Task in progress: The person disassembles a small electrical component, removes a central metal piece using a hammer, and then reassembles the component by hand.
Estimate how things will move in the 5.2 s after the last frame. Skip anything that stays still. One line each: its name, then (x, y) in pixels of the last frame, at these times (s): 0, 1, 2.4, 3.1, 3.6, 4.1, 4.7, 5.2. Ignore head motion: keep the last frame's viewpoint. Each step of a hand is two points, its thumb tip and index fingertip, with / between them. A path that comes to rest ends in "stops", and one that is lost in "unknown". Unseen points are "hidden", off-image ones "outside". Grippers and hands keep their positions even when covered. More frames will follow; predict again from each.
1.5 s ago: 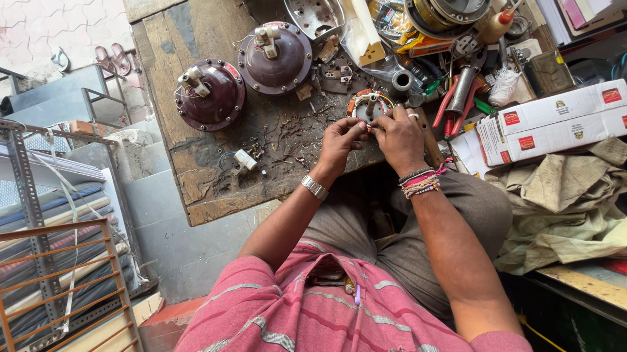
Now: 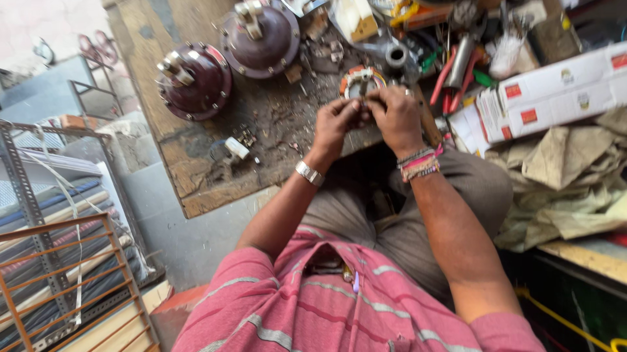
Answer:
left hand: (355, 102)/(363, 101) (351, 98)/(361, 99) (364, 109)/(367, 98) (360, 105)/(354, 108) (352, 117)/(358, 106) (355, 102)/(357, 117) (352, 114)/(360, 102) (360, 111)/(349, 117)
right hand: (370, 101)/(371, 96) (370, 102)/(376, 95) (369, 111)/(371, 107) (365, 114)/(366, 107) stops

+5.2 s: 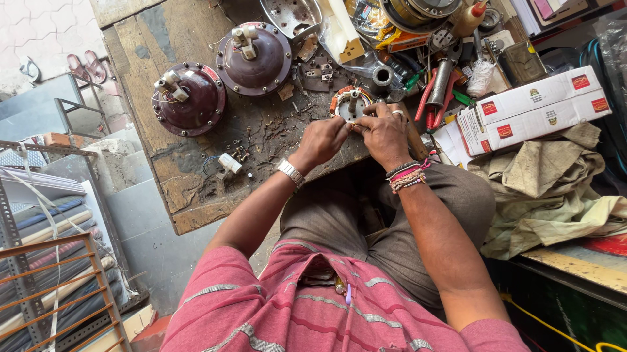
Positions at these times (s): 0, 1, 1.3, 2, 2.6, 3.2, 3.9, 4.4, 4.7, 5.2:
left hand: (350, 127)/(340, 132) (340, 128)/(351, 116) (343, 129)/(349, 120) (343, 121)/(347, 130) (335, 120)/(330, 113) (350, 137)/(334, 79) (351, 115)/(348, 114) (345, 126)/(343, 115) (353, 138)/(329, 97) (354, 132)/(328, 87)
right hand: (354, 129)/(357, 124) (357, 127)/(358, 121) (356, 128)/(359, 123) (355, 132)/(356, 125) (365, 130)/(366, 113) (357, 133)/(360, 125) (354, 125)/(357, 121) (351, 136)/(354, 130) (351, 134)/(355, 128) (361, 122)/(368, 120)

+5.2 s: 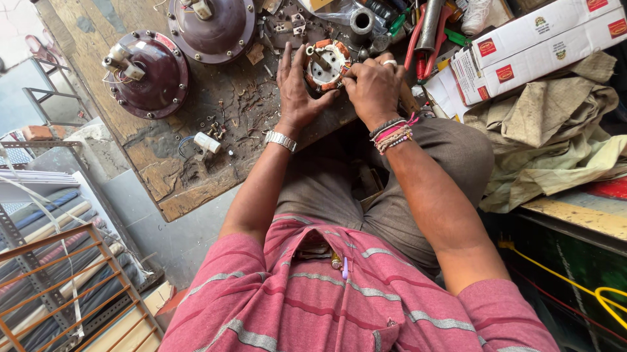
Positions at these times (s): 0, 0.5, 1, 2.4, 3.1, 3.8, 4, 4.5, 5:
left hand: (336, 92)/(301, 43) (333, 82)/(326, 72) (336, 78)/(329, 77) (342, 91)/(303, 44) (339, 89)/(302, 41) (338, 91)/(308, 37) (339, 89)/(307, 36) (335, 94)/(310, 38) (333, 94)/(312, 39)
right hand: (342, 80)/(350, 77) (338, 81)/(344, 76) (340, 82)/(345, 77) (347, 57)/(349, 65) (341, 62)/(345, 64) (345, 57)/(351, 52) (337, 73)/(347, 61) (336, 73)/(338, 69) (339, 68)/(338, 64)

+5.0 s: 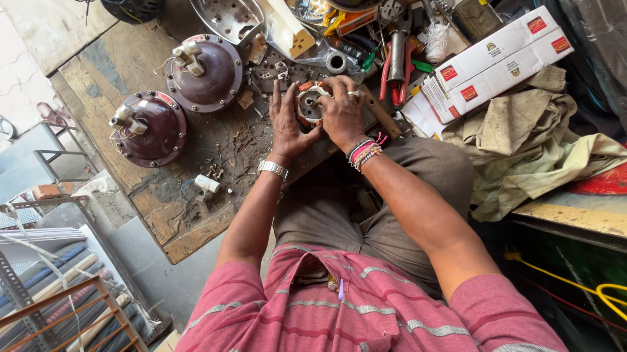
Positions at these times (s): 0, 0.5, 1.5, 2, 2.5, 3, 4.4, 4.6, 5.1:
right hand: (322, 104)/(321, 101) (319, 113)/(322, 110) (322, 117)/(330, 109) (324, 114)/(328, 111) (316, 110)/(319, 97) (318, 97)/(319, 93) (314, 105)/(316, 101) (319, 112)/(322, 103) (322, 96)/(322, 95)

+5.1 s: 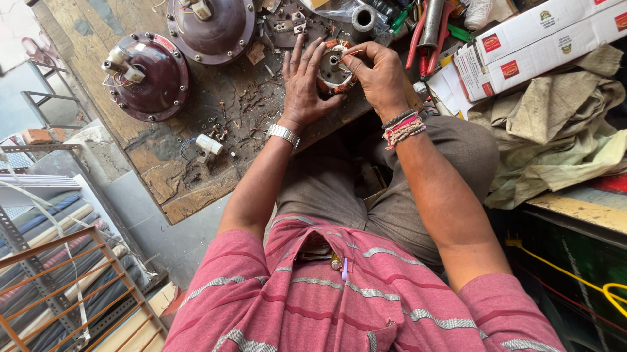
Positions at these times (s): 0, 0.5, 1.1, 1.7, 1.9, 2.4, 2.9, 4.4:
left hand: (343, 98)/(323, 43) (342, 97)/(328, 40) (341, 97)/(333, 45) (342, 96)/(334, 45) (342, 97)/(333, 44) (338, 97)/(334, 48) (337, 96)/(337, 42) (345, 88)/(327, 29)
right hand: (344, 57)/(345, 56) (346, 51)/(346, 45) (348, 45)/(347, 37) (344, 48)/(350, 43) (340, 49)/(343, 43) (329, 53)/(331, 43) (349, 72)/(353, 66) (364, 32)/(360, 20)

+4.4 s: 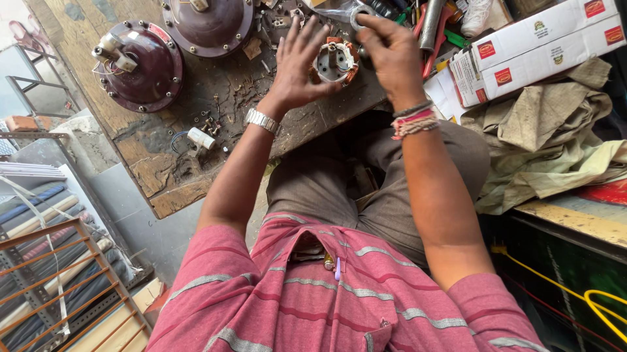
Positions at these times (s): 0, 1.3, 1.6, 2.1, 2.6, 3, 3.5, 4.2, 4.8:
fan motor stator with copper coils and shaft: (335, 62) (334, 66) (329, 67) (338, 68) (343, 67) (340, 65) (338, 61) (342, 63) (351, 40)
left hand: (341, 88)/(326, 28) (332, 44)/(334, 40) (330, 43)/(336, 46) (341, 49)/(341, 44) (340, 41)/(336, 36) (337, 50)/(335, 43) (330, 41)/(329, 34) (347, 56)/(346, 40) outside
right hand: (362, 32)/(359, 20) (341, 71)/(347, 66) (337, 68)/(345, 69) (348, 45)/(350, 42) (347, 49)/(344, 45) (341, 50)/(340, 44) (338, 74)/(347, 63) (344, 69)/(350, 66) (395, 30)/(333, 27)

